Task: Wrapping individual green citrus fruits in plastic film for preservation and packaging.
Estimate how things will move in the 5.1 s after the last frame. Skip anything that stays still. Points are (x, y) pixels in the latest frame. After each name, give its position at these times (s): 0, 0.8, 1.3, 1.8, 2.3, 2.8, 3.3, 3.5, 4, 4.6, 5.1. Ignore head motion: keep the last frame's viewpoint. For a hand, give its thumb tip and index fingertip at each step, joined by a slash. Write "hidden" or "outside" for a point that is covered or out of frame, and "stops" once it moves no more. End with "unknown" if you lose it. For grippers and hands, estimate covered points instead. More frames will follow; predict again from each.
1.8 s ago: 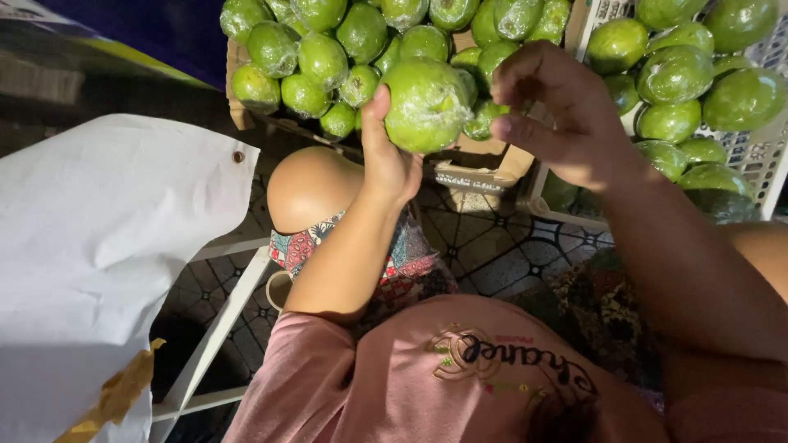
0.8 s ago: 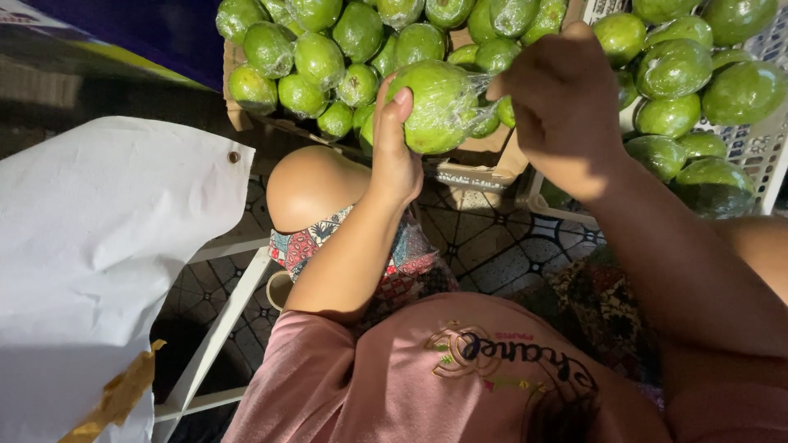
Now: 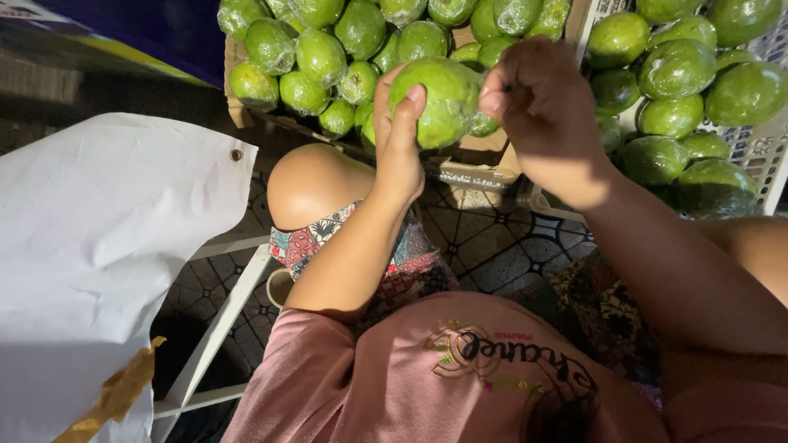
large round green citrus fruit in plastic film: (435, 102) (428, 100) (437, 110) (438, 109) (446, 111) (481, 126) (502, 197) (508, 218) (500, 161) (554, 185) (541, 153)
left hand: (418, 96)/(414, 70) (400, 97)/(407, 67) (418, 114)/(425, 69) (399, 90)/(439, 81) (408, 90)/(449, 84) (442, 90)/(485, 98) (487, 178)/(503, 170) (517, 181)/(512, 208) (477, 109)/(509, 101) (538, 128)/(539, 136) (510, 109)/(511, 117)
right hand: (485, 87)/(492, 113) (507, 124)/(488, 125) (492, 123)/(488, 93) (523, 80)/(508, 100) (482, 113)/(484, 72) (496, 98)/(497, 110) (490, 165)/(484, 181) (491, 176)/(496, 182) (462, 228)/(471, 124) (549, 221)/(567, 129) (555, 166)/(592, 108)

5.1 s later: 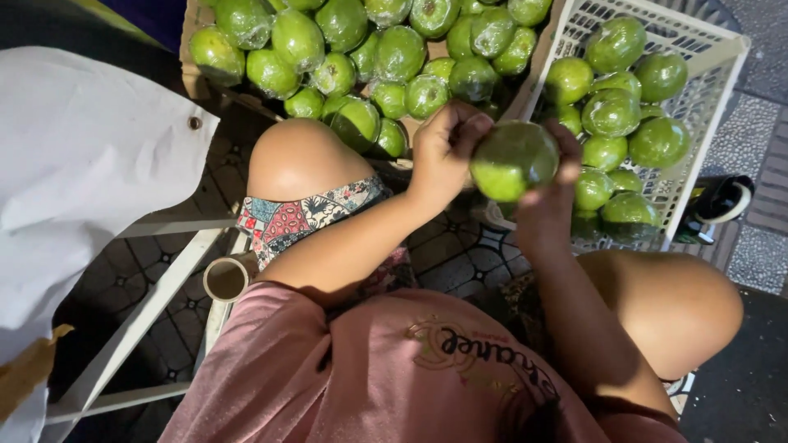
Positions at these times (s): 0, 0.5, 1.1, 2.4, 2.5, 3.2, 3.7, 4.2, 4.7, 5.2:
large round green citrus fruit in plastic film: (513, 161) (510, 169) (507, 181) (503, 191) (501, 189) (470, 181) (460, 181) (461, 181) (477, 185) (478, 142)
left hand: (491, 117)/(490, 125) (488, 141)/(490, 152) (487, 141)/(483, 158) (479, 181)/(488, 151) (474, 175)/(499, 165) (451, 166)/(479, 164) (448, 169)/(466, 168) (450, 169)/(467, 167) (466, 170)/(485, 165) (464, 134)/(484, 127)
right hand: (527, 173)/(560, 128) (568, 149)/(500, 146) (562, 181)/(540, 140) (554, 170)/(514, 146) (554, 177)/(521, 146) (693, 248)/(699, 249) (687, 222)/(691, 234) (692, 249)/(690, 255) (664, 249)/(657, 262) (781, 121)/(765, 121)

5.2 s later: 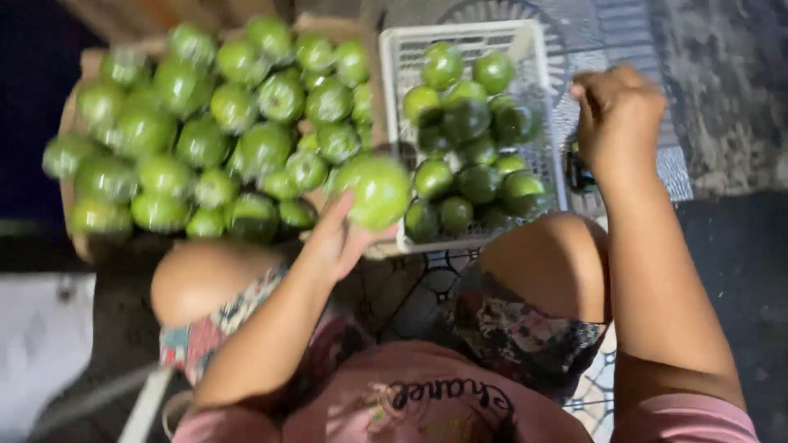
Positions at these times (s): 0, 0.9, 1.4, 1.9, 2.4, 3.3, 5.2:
large round green citrus fruit in plastic film: (371, 192) (340, 152) (287, 168) (285, 169) (288, 172) (287, 194) hidden
left hand: (350, 193)/(374, 176) (311, 173)/(302, 144) (277, 193)/(236, 154) (275, 205)/(230, 160) (291, 221)/(232, 165) (255, 217)/(252, 170) (234, 158)/(236, 158)
right hand: (581, 81)/(571, 84) (307, 190)/(281, 148) (275, 205)/(261, 181) (269, 211)/(262, 189) (288, 201)/(272, 191) (287, 222)/(296, 159) (355, 114)/(371, 93)

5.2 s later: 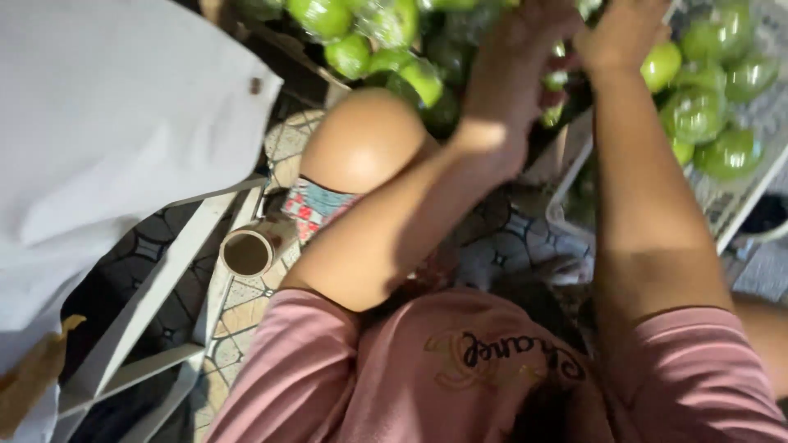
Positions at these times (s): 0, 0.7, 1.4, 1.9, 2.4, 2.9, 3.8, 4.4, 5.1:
oval green citrus fruit in plastic film: hidden (666, 136) (669, 162) (616, 150) (604, 134) (621, 119) (661, 163) (659, 161) (613, 132)
left hand: (577, 23)/(569, 22) (673, 96)/(675, 85) (678, 112)/(678, 139) (599, 105)/(652, 127) (594, 127)/(611, 62) (611, 118)/(626, 51) (651, 169)/(686, 107) (658, 162)/(684, 105) (613, 117)/(620, 80)
right hand: (578, 22)/(619, 9) (675, 204)/(760, 107) outside outside (641, 194)/(650, 174) (713, 171)/(701, 172) (715, 170)/(713, 195) (677, 177)/(656, 192) (716, 147)/(720, 170)

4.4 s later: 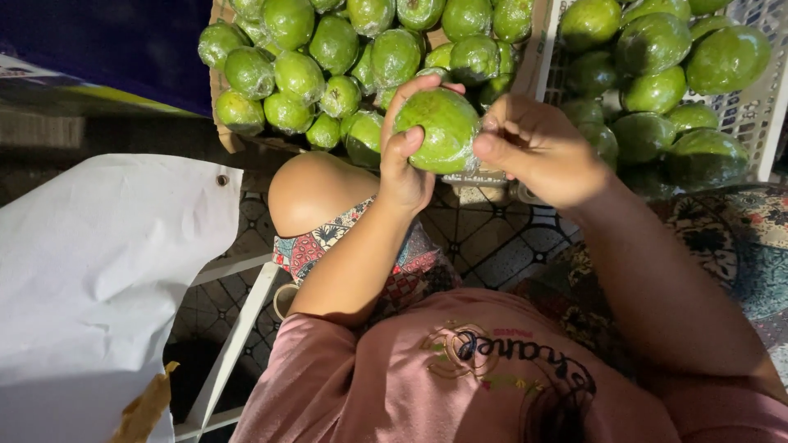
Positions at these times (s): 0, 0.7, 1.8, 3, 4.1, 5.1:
oval green citrus fruit in plastic film: (437, 130) (441, 118) (437, 115) (427, 110) (441, 116) (445, 123)
left hand: (421, 133)/(440, 84) (416, 111)/(433, 79) (409, 96)/(437, 85) (393, 101)/(417, 76) (425, 109)/(425, 76) (427, 108)/(457, 101)
right hand: (484, 133)/(495, 149) (513, 96)/(520, 113) (536, 105)/(520, 126) (486, 118)/(493, 126) (504, 105)/(514, 118) (476, 142)/(488, 127)

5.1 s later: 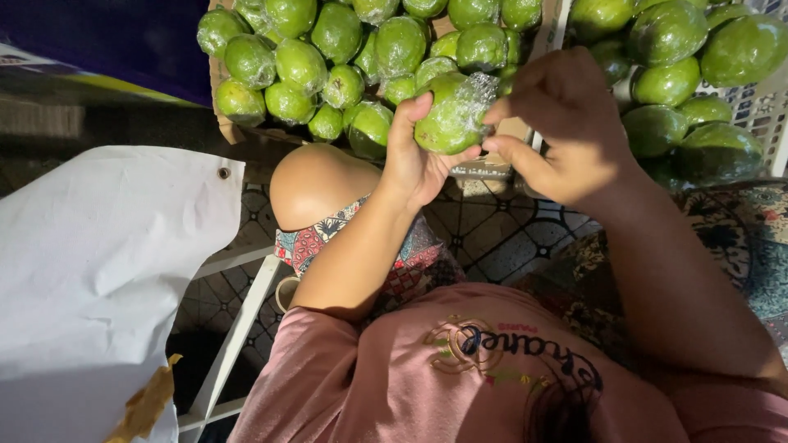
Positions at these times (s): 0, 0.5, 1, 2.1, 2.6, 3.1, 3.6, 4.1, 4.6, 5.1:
oval green citrus fruit in plastic film: (448, 113) (448, 111) (441, 115) (460, 116) (506, 140) (492, 131) (477, 122) (500, 132) (489, 134) (481, 124)
left hand: (430, 98)/(461, 91) (426, 101)/(455, 86) (433, 118)/(442, 72) (452, 111)/(452, 80) (527, 154)/(516, 87) (505, 130)/(523, 114) (447, 80)/(472, 67) (456, 100)/(461, 99) (450, 104)/(450, 104) (442, 93)/(446, 91)
right hand: (482, 134)/(494, 118) (553, 93)/(550, 106) (495, 130)/(513, 91) (513, 88)/(512, 102) (507, 98)/(510, 98) (484, 114)/(488, 110) (459, 147)/(468, 92) (519, 132)/(478, 94) (525, 115)/(479, 103) (479, 150)/(484, 78)

